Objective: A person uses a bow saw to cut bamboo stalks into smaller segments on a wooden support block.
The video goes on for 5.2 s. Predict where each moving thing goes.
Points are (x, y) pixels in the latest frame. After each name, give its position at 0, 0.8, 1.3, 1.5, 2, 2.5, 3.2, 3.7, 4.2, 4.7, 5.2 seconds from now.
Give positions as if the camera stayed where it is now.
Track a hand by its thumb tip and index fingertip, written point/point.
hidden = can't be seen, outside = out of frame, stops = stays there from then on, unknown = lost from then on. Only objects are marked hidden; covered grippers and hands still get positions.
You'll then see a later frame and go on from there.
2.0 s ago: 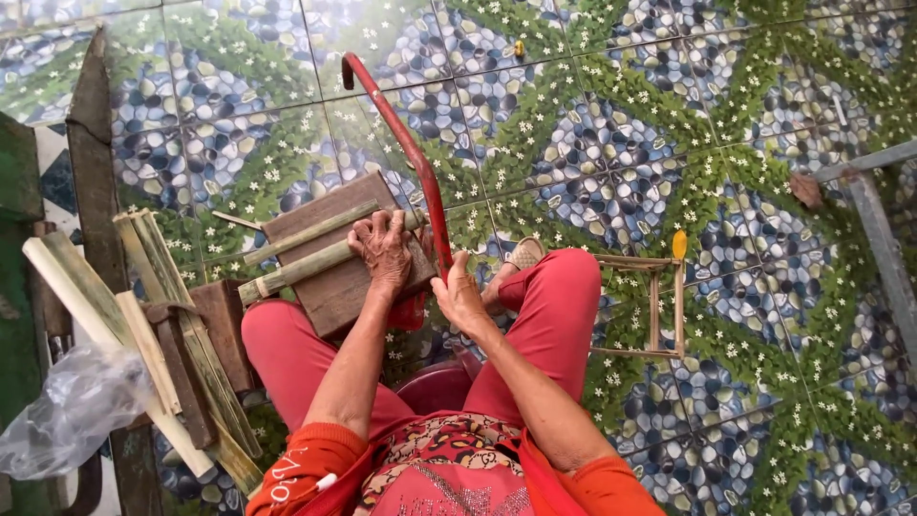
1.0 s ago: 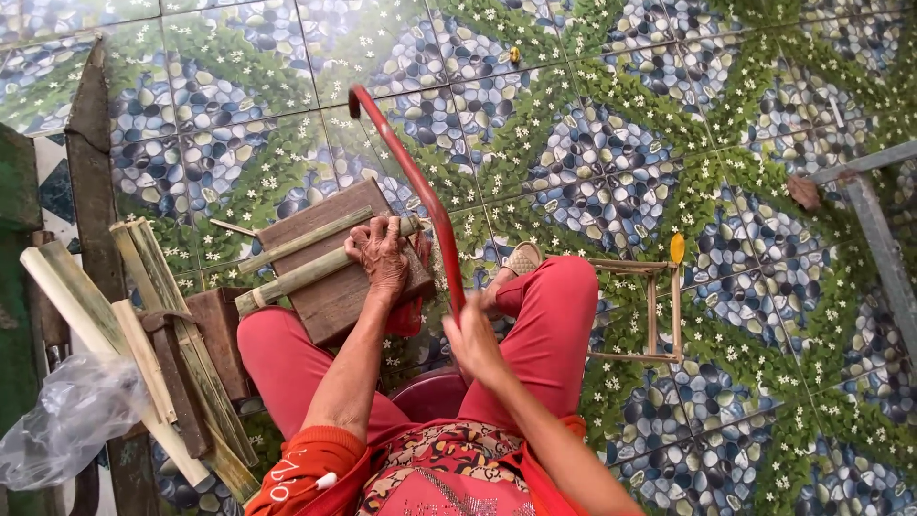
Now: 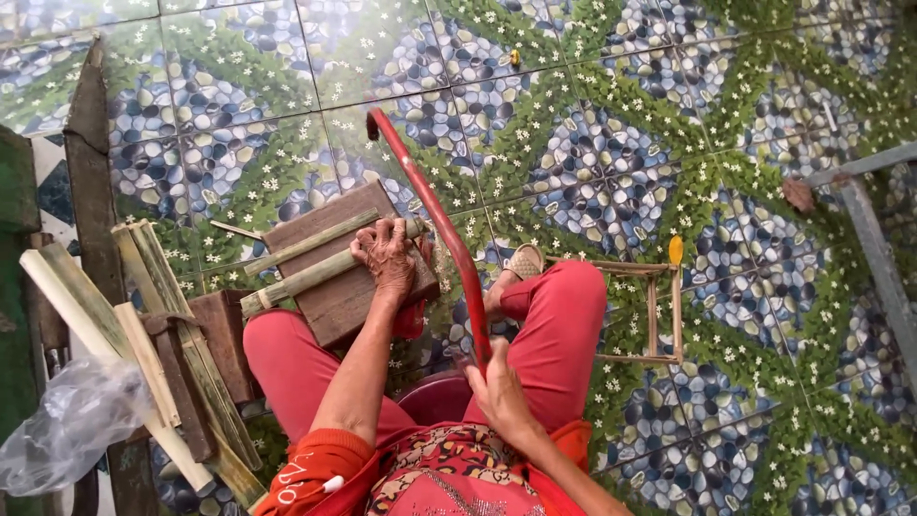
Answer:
red bow saw: (440, 218) (424, 169) (441, 213) (410, 161) (423, 170) (443, 215) (423, 167) (438, 205) (446, 216) (432, 179) (415, 153)
right hand: (470, 367)/(483, 359) (435, 305)/(454, 284) (470, 356)/(482, 348) (427, 279)/(443, 262) (440, 300)/(458, 278) (470, 359)/(483, 353) (441, 290)/(456, 277) (464, 349)/(478, 338) (471, 367)/(488, 345) (446, 321)/(464, 300) (441, 286)/(457, 271)

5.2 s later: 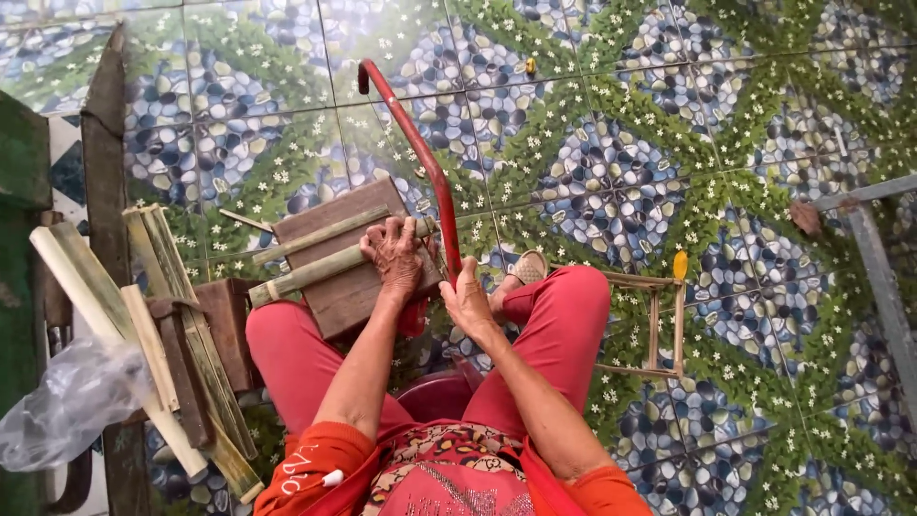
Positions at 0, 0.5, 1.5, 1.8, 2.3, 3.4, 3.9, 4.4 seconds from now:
red bow saw: (424, 153) (428, 155) (429, 168) (442, 191) (428, 156) (428, 150) (416, 149) (422, 169)
right hand: (442, 287)/(459, 272) (437, 285)/(453, 269) (444, 293)/(459, 279) (450, 332)/(471, 302) (433, 284)/(457, 265) (437, 287)/(452, 269) (438, 275)/(455, 259) (445, 302)/(458, 288)

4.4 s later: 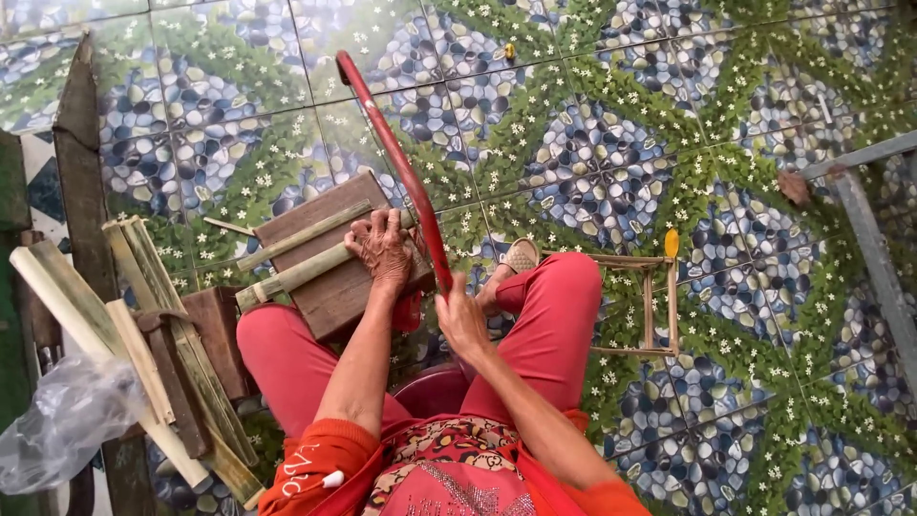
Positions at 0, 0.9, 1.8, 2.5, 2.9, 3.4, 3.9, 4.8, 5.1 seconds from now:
red bow saw: (403, 163) (423, 165) (437, 184) (426, 206) (418, 206) (427, 199) (427, 185) (445, 138) (416, 184)
right hand: (435, 296)/(448, 281) (438, 302)/(452, 285) (451, 332)/(468, 322) (474, 353)/(486, 355) (469, 339)/(480, 342) (471, 341)/(476, 346) (459, 327)/(468, 333) (435, 277)/(439, 291) (457, 316)/(471, 309)

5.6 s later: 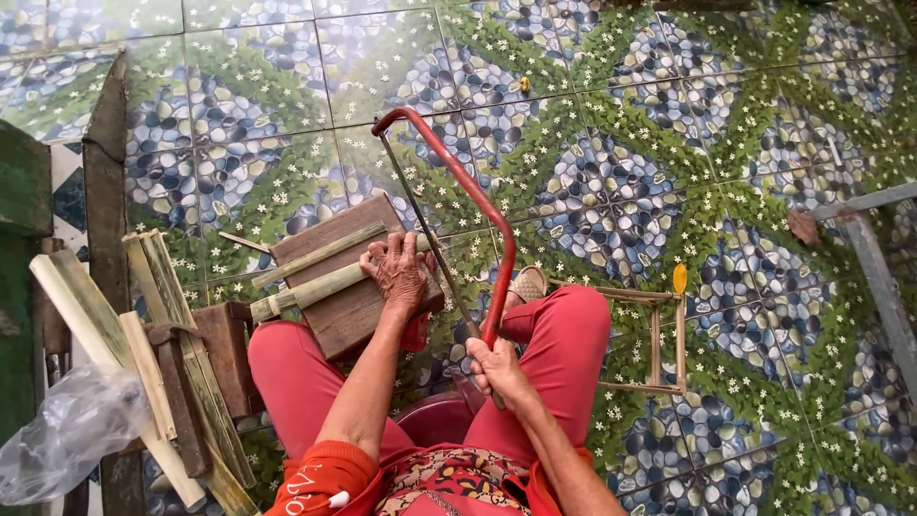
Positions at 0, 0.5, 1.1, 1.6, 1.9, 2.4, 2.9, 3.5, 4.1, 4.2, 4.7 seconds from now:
red bow saw: (477, 195) (442, 215) (511, 178) (482, 214) (473, 236) (466, 266) (455, 254) (482, 228) (454, 218) (454, 221) (437, 217)
right hand: (469, 342)/(471, 352) (467, 353)/(485, 344) (475, 336)/(475, 356) (493, 381)/(497, 392) (501, 400)/(510, 415) (509, 417)/(516, 425) (497, 402)/(501, 400) (503, 401)/(513, 415) (486, 366)/(490, 372) (486, 367)/(493, 377) (474, 348)/(480, 352)

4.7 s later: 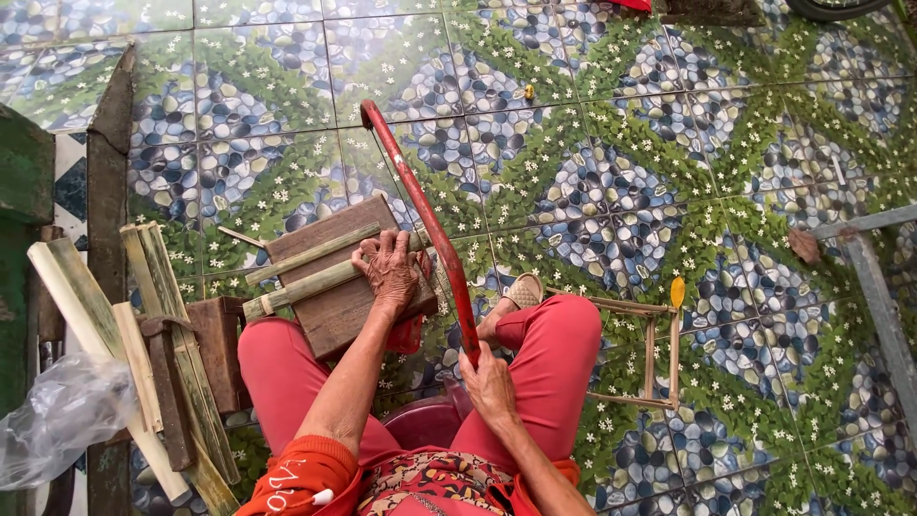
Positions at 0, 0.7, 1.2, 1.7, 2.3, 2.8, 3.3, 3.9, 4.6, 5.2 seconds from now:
red bow saw: (431, 221) (434, 192) (426, 189) (431, 196) (436, 206) (435, 205) (429, 181) (431, 206) (433, 216) (444, 228)
right hand: (463, 354)/(469, 358) (449, 335)/(458, 328) (444, 324)/(454, 321) (445, 334)/(453, 336) (454, 346)/(463, 343) (448, 344)/(462, 340) (441, 311)/(449, 318) (452, 337)/(460, 341) (462, 356)/(467, 362) (462, 375)/(470, 376)

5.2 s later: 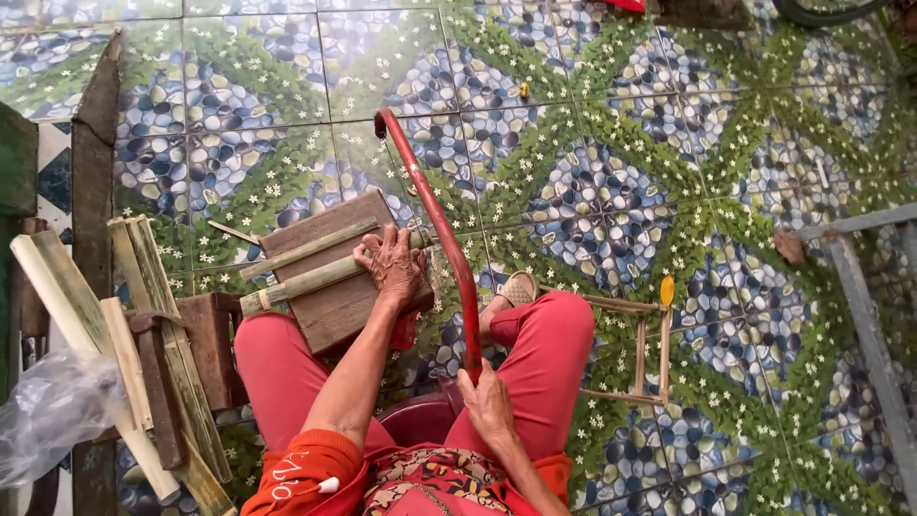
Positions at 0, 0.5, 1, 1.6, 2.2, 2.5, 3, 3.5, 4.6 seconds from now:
red bow saw: (441, 225) (431, 209) (419, 198) (417, 190) (434, 217) (411, 172) (452, 164) (450, 163) (449, 179)
right hand: (460, 371)/(468, 372) (452, 347)/(461, 341) (447, 321)/(455, 318) (440, 318)/(449, 315) (459, 353)/(461, 355) (438, 301)/(449, 299) (441, 299)/(445, 309) (443, 294)/(446, 302) (474, 344)/(491, 333)

